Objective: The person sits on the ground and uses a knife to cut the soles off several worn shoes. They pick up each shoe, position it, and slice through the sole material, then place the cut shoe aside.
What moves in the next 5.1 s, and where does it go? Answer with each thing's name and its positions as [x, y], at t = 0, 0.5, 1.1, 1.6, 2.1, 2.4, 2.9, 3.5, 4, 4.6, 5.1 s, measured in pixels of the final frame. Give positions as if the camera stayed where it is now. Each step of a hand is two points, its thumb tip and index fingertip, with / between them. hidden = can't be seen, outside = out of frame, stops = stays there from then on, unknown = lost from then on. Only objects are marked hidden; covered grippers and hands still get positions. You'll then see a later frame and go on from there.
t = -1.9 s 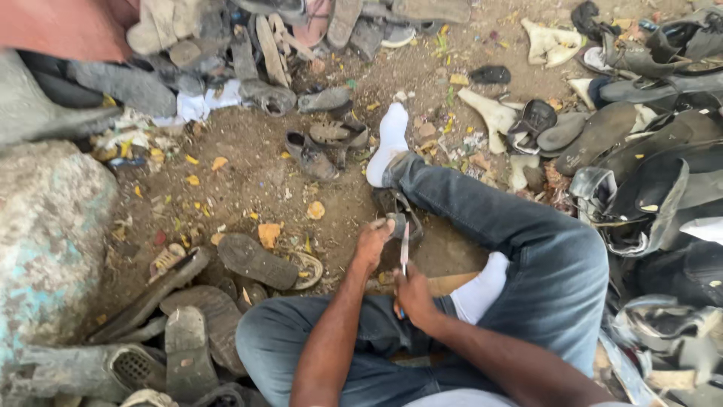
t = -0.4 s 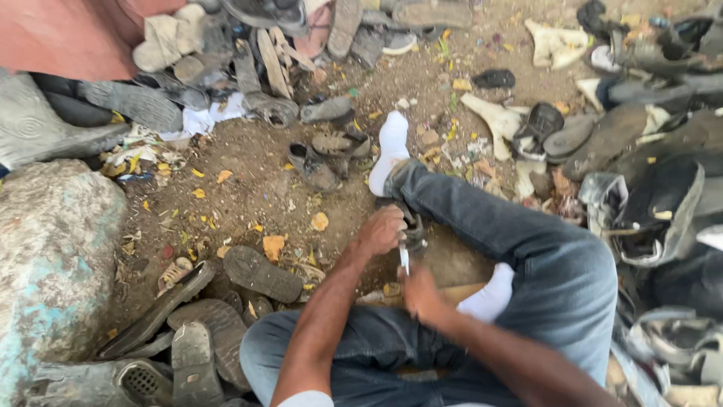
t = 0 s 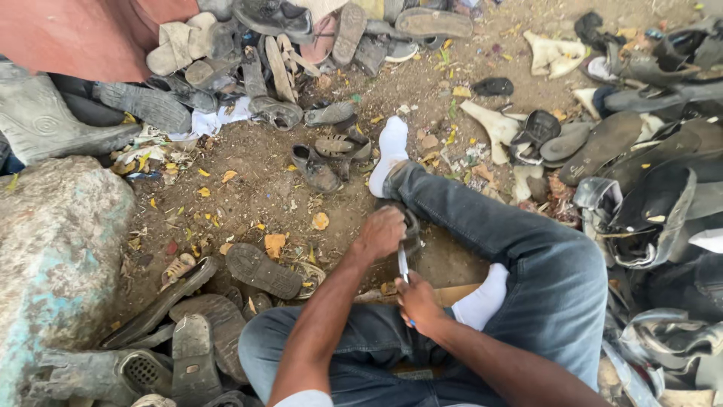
knife: [403, 268] [395, 239] [395, 254] [389, 251] [402, 257] [392, 251] [400, 273] [398, 254] [395, 278] [405, 282] [402, 275]
worn dark grey shoe: [404, 228] [380, 221] [373, 233] [375, 230] [375, 229] [376, 235] [373, 234] [370, 220] [372, 226] [374, 230] [375, 233]
left hand: [406, 236]/[400, 235] [383, 209]/[377, 210] [373, 212]/[369, 213] [373, 211]/[369, 212] [373, 206]/[370, 208] [370, 209]/[369, 210] [382, 219]/[367, 217] [383, 227]/[365, 216] [383, 224]/[366, 215] [373, 212]/[370, 210] [362, 214]/[364, 220]
right hand: [397, 282]/[398, 287] [387, 239]/[387, 230] [389, 255]/[390, 251] [386, 261]/[391, 259] [401, 269]/[403, 263] [394, 261]/[395, 251] [400, 278]/[400, 267] [404, 264]/[405, 262] [395, 282]/[395, 283] [401, 292]/[404, 285] [396, 288]/[399, 287]

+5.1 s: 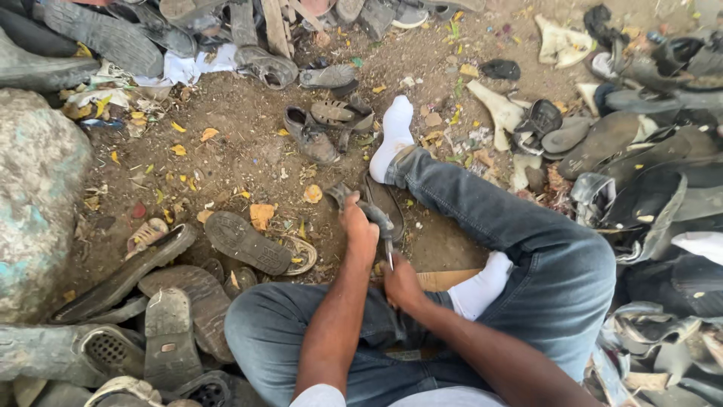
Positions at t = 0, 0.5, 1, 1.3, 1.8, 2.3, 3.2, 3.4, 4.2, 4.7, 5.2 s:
knife: [390, 256] [396, 239] [387, 259] hidden hidden hidden [395, 266] [408, 250] [380, 243] [405, 230] [401, 203]
worn dark grey shoe: [366, 210] [352, 213] [334, 217] [337, 223] [337, 229] [331, 234] [336, 257] [316, 245] [347, 186] hidden hidden
brown shoe sole: [385, 203] [385, 203] [385, 203] [385, 203] [385, 203] [385, 203] [385, 203] [385, 203] [385, 203] [377, 205] [337, 208]
left hand: [354, 190]/[355, 196] [345, 205]/[324, 197] [355, 194]/[343, 197] [355, 196]/[346, 202] [355, 202]/[348, 206] [348, 202]/[341, 203] [336, 220]/[327, 225] [328, 210]/[311, 209] [353, 172]/[328, 164] [407, 177]/[384, 168] [334, 217]/[338, 220]
right hand: [384, 268]/[386, 267] [393, 255]/[395, 237] [383, 269]/[379, 251] [372, 211]/[372, 191] [378, 226]/[377, 213] [386, 260]/[383, 243] [417, 290]/[418, 287] [417, 270]/[406, 246] [392, 258]/[391, 245] [395, 241]/[395, 230] [407, 225]/[410, 207]

